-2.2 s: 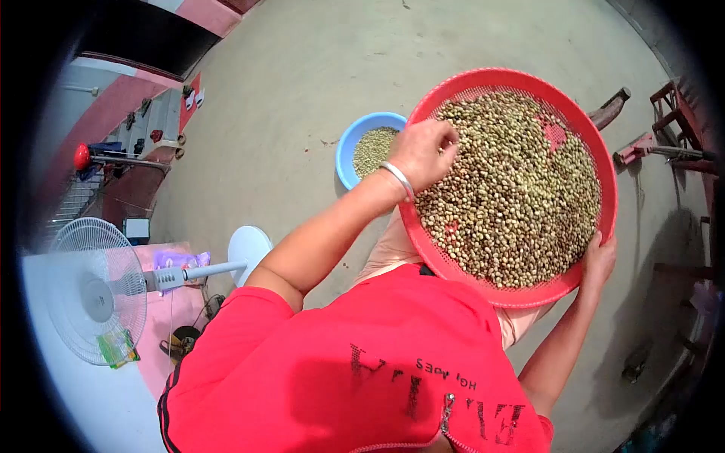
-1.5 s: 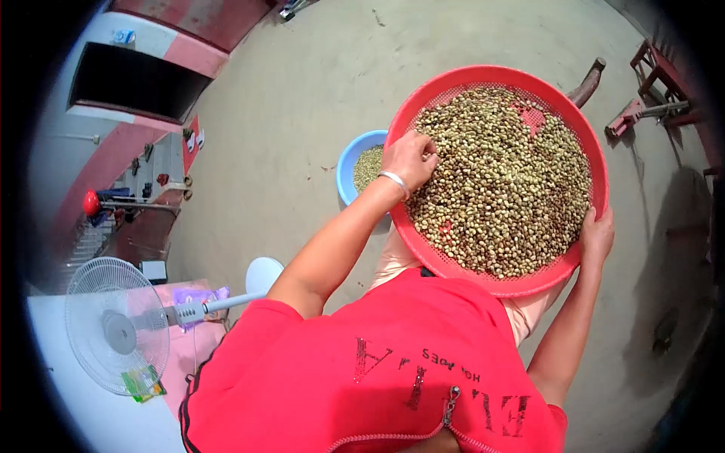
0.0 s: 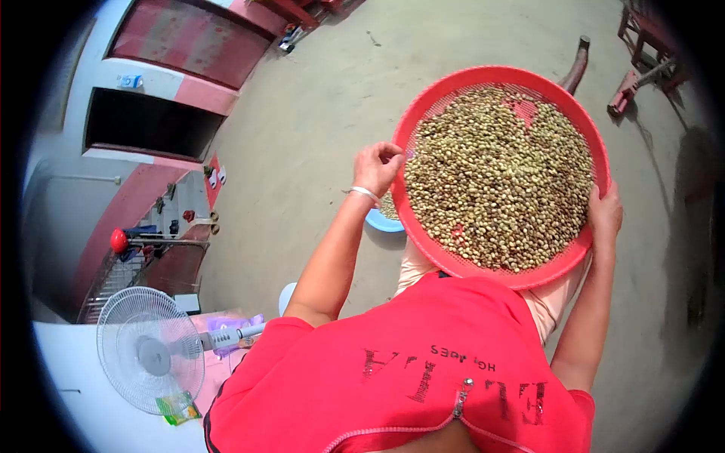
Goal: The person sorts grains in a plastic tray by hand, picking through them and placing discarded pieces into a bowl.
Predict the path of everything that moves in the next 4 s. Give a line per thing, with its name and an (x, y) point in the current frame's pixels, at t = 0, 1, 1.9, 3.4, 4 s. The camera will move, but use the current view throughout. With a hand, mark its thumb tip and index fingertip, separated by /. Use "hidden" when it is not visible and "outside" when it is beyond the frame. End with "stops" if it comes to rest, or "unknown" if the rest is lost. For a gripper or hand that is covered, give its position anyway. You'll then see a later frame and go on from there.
left hand: (402, 158)/(399, 154) (468, 174)/(467, 168) (472, 178)/(470, 169) (458, 188)/(457, 184) (459, 181)/(457, 175)

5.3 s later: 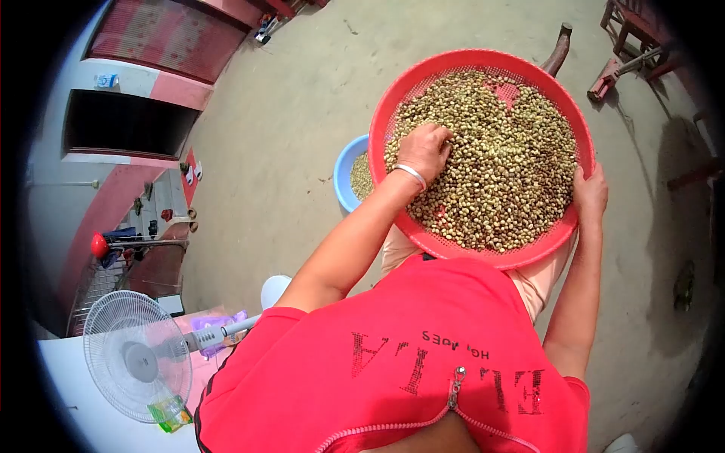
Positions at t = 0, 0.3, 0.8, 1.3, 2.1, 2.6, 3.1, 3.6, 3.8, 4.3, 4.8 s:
left hand: (449, 145)/(449, 138) (447, 147)/(449, 142) (384, 143)/(382, 138) (459, 143)/(459, 137) (436, 142)/(435, 135) (449, 138)/(448, 135) (366, 138)/(361, 133) (450, 134)/(448, 126) (453, 133)/(455, 126) (378, 135)/(375, 130) (442, 130)/(439, 125)

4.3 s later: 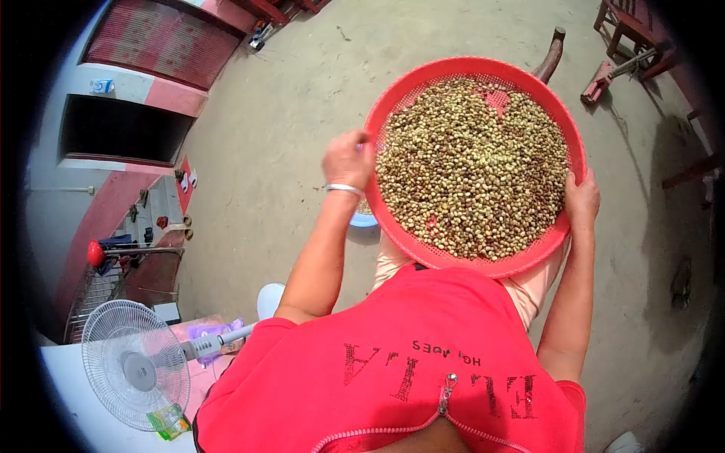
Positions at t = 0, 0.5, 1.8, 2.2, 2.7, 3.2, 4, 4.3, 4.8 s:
left hand: (369, 147)/(365, 142) (432, 141)/(428, 136) (437, 139)/(436, 133) (419, 132)/(418, 130) (395, 136)/(393, 132) (418, 136)/(417, 131) (413, 134)/(411, 127) (420, 135)/(415, 132) (331, 146)/(323, 142)

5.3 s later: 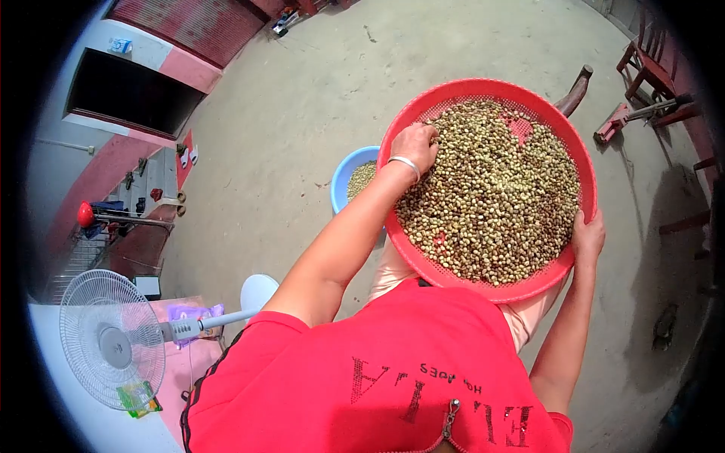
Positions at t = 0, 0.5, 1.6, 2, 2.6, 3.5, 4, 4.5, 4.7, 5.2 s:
red plastic sieve tray of grains: (487, 190) (488, 190) (487, 192) (485, 193) (486, 192) (485, 192) (483, 194) (481, 194) (479, 195) (480, 204)
left hand: (436, 146)/(436, 139) (420, 143)/(420, 140) (441, 146)/(437, 143) (396, 158)/(392, 152) (437, 154)/(436, 151) (438, 154)/(438, 149) (439, 158)/(440, 152) (396, 195)/(388, 188) (398, 226)/(397, 213) (399, 232)/(402, 213)
right hand: (581, 209)/(591, 208) (581, 212)/(589, 207) (580, 211)/(588, 209) (579, 209)/(587, 205) (579, 212)/(588, 205) (580, 211)/(588, 205) (578, 210)/(585, 210) (581, 209)/(587, 210) (583, 211)/(589, 211) (585, 225)/(592, 219)

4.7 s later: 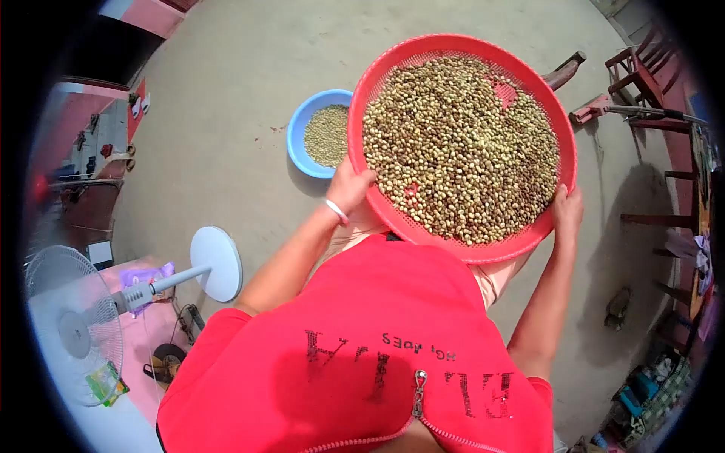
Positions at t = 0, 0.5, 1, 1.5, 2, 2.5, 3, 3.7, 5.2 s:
red plastic sieve tray of grains: (462, 148) (464, 158) (456, 154) (450, 153) (442, 155) (447, 155) (431, 154) stops
left hand: (374, 173)/(372, 158) (375, 179)/(377, 158) (375, 176)/(368, 153) (384, 173)/(378, 159) (376, 180)/(372, 156) (377, 173)/(366, 147) (366, 172)/(358, 148) stops
right hand: (564, 183)/(568, 184) (566, 197)/(572, 193) (486, 147)/(490, 142) (478, 142)/(483, 139) (459, 124)/(461, 119) (451, 164)/(456, 157) (448, 160)/(459, 161) (443, 159)/(450, 152) (428, 162)/(440, 161)

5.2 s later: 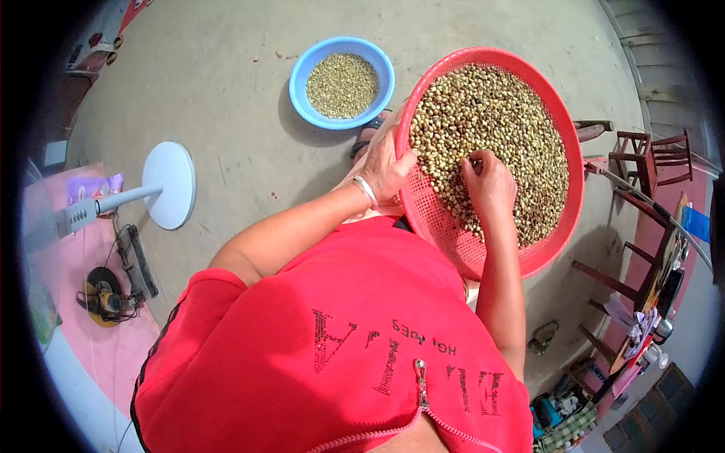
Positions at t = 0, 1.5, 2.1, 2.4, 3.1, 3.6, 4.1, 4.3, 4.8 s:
right hand: (469, 162)/(476, 164) (454, 113)/(457, 111) (470, 174)/(477, 169) (468, 171)/(474, 172) (463, 168)/(473, 171) (464, 165)/(471, 166) (471, 141)/(475, 135) (465, 163)/(471, 162) (453, 138)/(461, 136)

